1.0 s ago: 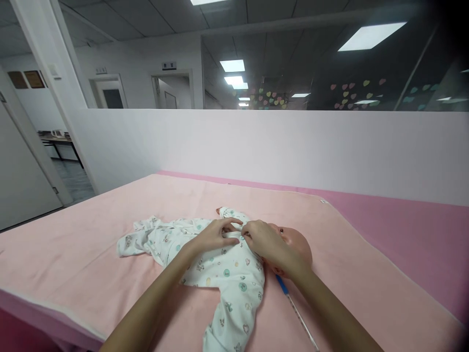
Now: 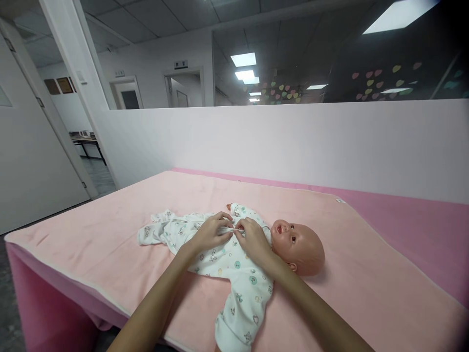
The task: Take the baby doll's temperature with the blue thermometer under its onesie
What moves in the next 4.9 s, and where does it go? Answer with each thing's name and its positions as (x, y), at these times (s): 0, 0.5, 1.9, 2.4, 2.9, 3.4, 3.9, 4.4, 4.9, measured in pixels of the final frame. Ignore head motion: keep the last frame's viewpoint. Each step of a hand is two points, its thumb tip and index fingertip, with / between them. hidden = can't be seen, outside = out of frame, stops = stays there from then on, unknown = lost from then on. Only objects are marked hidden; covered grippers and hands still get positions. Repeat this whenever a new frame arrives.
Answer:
blue-capped thermometer: (301, 298) (301, 298) (301, 298) (301, 298) (301, 298) (301, 298) (301, 298) (301, 298) (310, 317)
left hand: (233, 232)/(236, 231) (228, 228)/(233, 231) (215, 232)/(223, 225) (215, 233)/(218, 229) (212, 232)/(218, 229) (211, 233)/(217, 229) (212, 233)/(216, 221) (212, 229)/(218, 230) (205, 230)/(208, 227)
right hand: (237, 230)/(236, 231) (236, 229)/(236, 231) (220, 227)/(219, 231) (221, 227)/(221, 232) (221, 226)/(220, 232) (221, 226)/(220, 231) (221, 226)/(221, 232) (221, 227)/(221, 232) (280, 285)/(274, 278)

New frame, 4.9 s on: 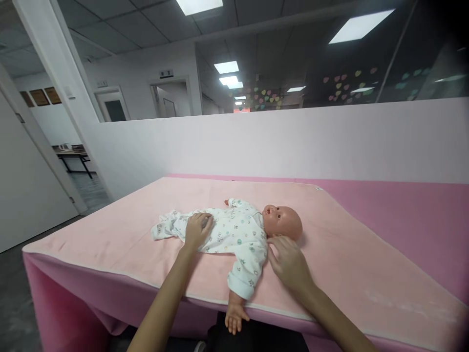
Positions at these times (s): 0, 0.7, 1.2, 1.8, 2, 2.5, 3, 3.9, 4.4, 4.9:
blue-capped thermometer: (288, 258) (294, 265) (291, 265) (290, 265) (289, 263) (287, 262) (289, 265) (339, 216) (335, 205) (332, 194)
left hand: (211, 219)/(212, 218) (208, 213)/(210, 207) (198, 204)/(198, 199) (205, 214)/(201, 217) (206, 216)/(206, 213) (222, 223)/(225, 222) stops
right hand: (271, 247)/(266, 245) (312, 271)/(307, 275) (308, 274)/(303, 278) (305, 272)/(300, 273) (307, 271)/(301, 268) (283, 237)/(289, 249) (285, 239)/(292, 264) (292, 215)/(293, 242) (272, 212)/(272, 249) (311, 186)/(293, 217)

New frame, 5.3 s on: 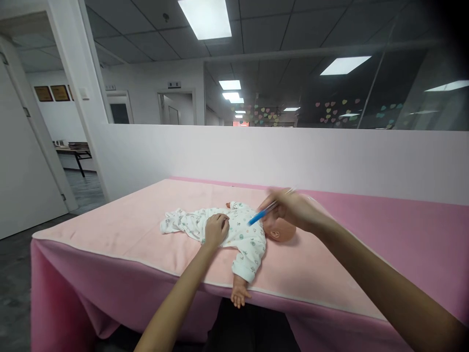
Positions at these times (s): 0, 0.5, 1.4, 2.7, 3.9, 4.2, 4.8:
blue-capped thermometer: (269, 208) (268, 195) (268, 235) (282, 259) stops
left hand: (226, 221)/(229, 222) (226, 221)/(229, 221) (226, 222)/(229, 221) (247, 215)/(247, 217) stops
right hand: (282, 179)/(275, 205) (272, 193)/(266, 214) (277, 230)/(272, 246) (251, 219)/(246, 213) stops

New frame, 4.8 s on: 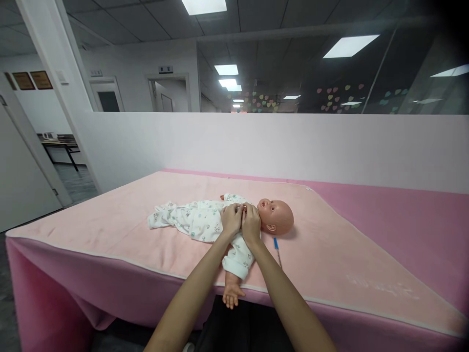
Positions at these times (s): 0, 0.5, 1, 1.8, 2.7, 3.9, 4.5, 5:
white patterned onesie: (215, 223) (215, 223) (214, 222) (214, 222) (214, 222) (227, 228) stops

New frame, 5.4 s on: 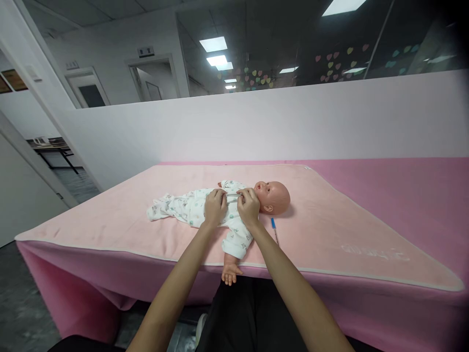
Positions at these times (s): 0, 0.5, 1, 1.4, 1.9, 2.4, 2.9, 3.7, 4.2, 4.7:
white patterned onesie: (227, 213) (222, 213) (222, 213) (222, 214) (223, 213) (218, 209) stops
left hand: (225, 195)/(227, 195) (222, 193)/(225, 193) (223, 196)/(225, 191) (221, 196)/(219, 189) (223, 197)/(226, 191) (210, 197)/(213, 197) (208, 196)/(212, 196) (212, 197)/(213, 197) (207, 194)/(210, 194) (212, 198)/(213, 196)
right hand: (244, 197)/(237, 194) (229, 194)/(223, 191) (229, 196)/(225, 195) (228, 197)/(224, 194) (229, 195)/(225, 194) stops

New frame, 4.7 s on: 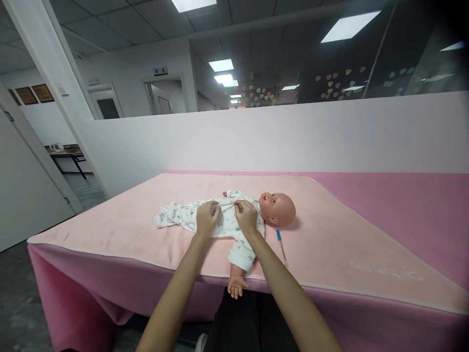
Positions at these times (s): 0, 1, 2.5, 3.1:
left hand: (218, 207)/(219, 206) (218, 206)/(217, 206) (241, 184)/(244, 191) (234, 191)/(238, 189)
right hand: (239, 205)/(234, 205) (239, 208)/(234, 205) (253, 190)/(251, 194) (258, 200)/(252, 202)

